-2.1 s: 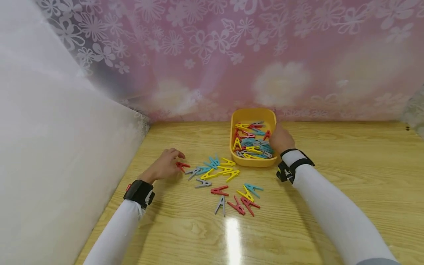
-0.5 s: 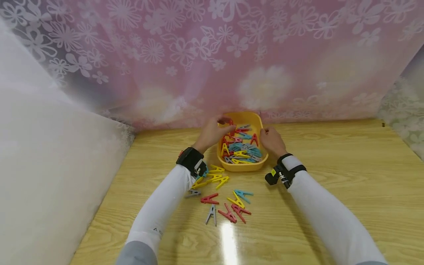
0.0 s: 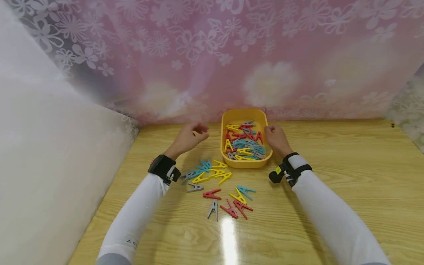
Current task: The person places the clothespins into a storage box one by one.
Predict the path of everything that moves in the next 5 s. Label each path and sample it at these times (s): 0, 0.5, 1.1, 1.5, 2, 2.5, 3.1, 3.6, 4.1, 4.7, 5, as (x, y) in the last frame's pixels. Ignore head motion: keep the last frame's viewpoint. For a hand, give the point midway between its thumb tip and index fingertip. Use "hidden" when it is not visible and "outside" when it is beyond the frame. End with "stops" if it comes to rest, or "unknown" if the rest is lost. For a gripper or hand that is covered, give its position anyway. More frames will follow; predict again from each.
gray clothespin: (189, 175) (189, 175) (187, 176) (186, 161) (229, 127) hidden hidden hidden hidden hidden hidden
blue clothespin: (197, 172) (197, 172) (197, 172) (197, 172) (197, 172) (197, 172) (197, 172) (196, 172) (194, 160) (237, 126) hidden
left hand: (212, 133) (186, 172) (185, 181) (185, 165) (227, 131) (229, 126) (197, 164) (194, 175) (193, 163) (234, 123) (236, 122)

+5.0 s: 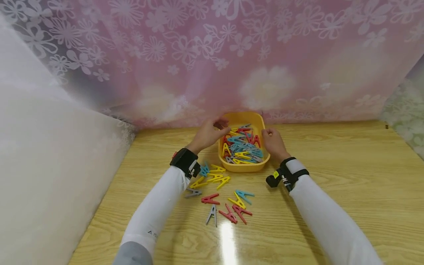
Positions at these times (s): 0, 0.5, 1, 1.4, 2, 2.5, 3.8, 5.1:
blue clothespin: (203, 172) (203, 172) (203, 172) (198, 174) (198, 169) (226, 131) hidden hidden
blue clothespin: (205, 169) (205, 169) (205, 169) (205, 169) (205, 169) (205, 169) (203, 168) (234, 139)
left hand: (232, 126) (206, 149) (199, 169) (196, 173) (196, 169) (224, 131) (203, 166) (236, 125)

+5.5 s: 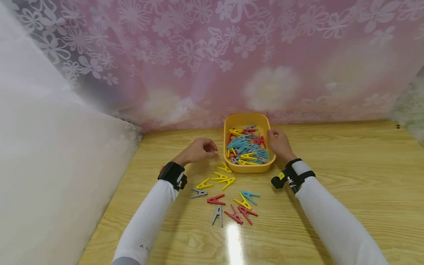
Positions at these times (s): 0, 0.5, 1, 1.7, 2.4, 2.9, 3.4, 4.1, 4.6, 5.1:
yellow clothespin: (204, 184) (204, 184) (204, 182) (223, 143) (243, 146) stops
gray clothespin: (199, 194) (199, 194) (199, 194) (199, 194) (199, 194) (199, 194) (199, 194) (199, 194) (199, 186) (216, 132)
left hand: (220, 153) (214, 179) (213, 182) (228, 141) (236, 133) (213, 154) (199, 189) (197, 194) (197, 184) (216, 137)

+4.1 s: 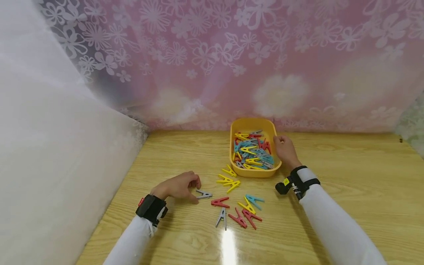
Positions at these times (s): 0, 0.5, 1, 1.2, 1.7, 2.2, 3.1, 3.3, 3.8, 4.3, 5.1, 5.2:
gray clothespin: (204, 195) (205, 187) (224, 135) (243, 130) hidden hidden hidden hidden hidden hidden hidden hidden
yellow clothespin: (225, 180) (225, 180) (225, 180) (225, 180) (225, 180) (225, 180) (220, 179) (216, 172) (220, 149) (247, 135) hidden hidden
left hand: (202, 195) (203, 186) (223, 140) (241, 134) (243, 129) (223, 160) (218, 179) (214, 173) (219, 150) (246, 134) (229, 164) (230, 168)

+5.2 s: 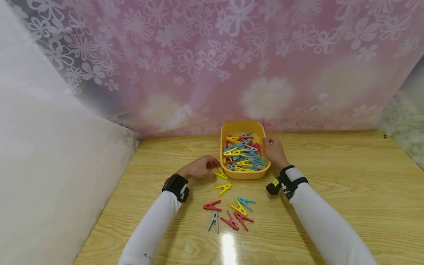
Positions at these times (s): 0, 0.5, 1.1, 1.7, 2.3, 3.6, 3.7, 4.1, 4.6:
yellow clothespin: (221, 174) (218, 175) (215, 159) (238, 133) hidden hidden hidden hidden hidden
yellow clothespin: (224, 188) (224, 188) (224, 188) (224, 188) (224, 188) (225, 188) (225, 188) (222, 169) (234, 137)
left hand: (221, 171) (216, 175) (212, 160) (235, 134) (228, 142) (223, 192) (222, 191) (219, 171) (233, 137)

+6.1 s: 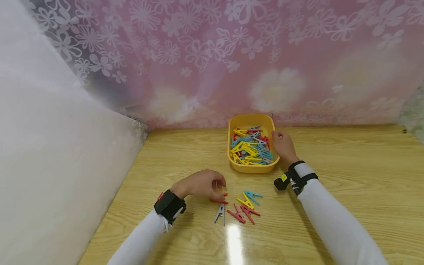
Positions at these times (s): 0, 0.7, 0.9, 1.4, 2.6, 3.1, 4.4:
red clothespin: (220, 199) (222, 196) (228, 187) (237, 136) hidden hidden hidden
gray clothespin: (221, 214) (221, 214) (221, 214) (221, 214) (221, 214) (220, 213) (242, 120)
left hand: (227, 194) (228, 201) (232, 189) (242, 136) (219, 194) (224, 221) (246, 125)

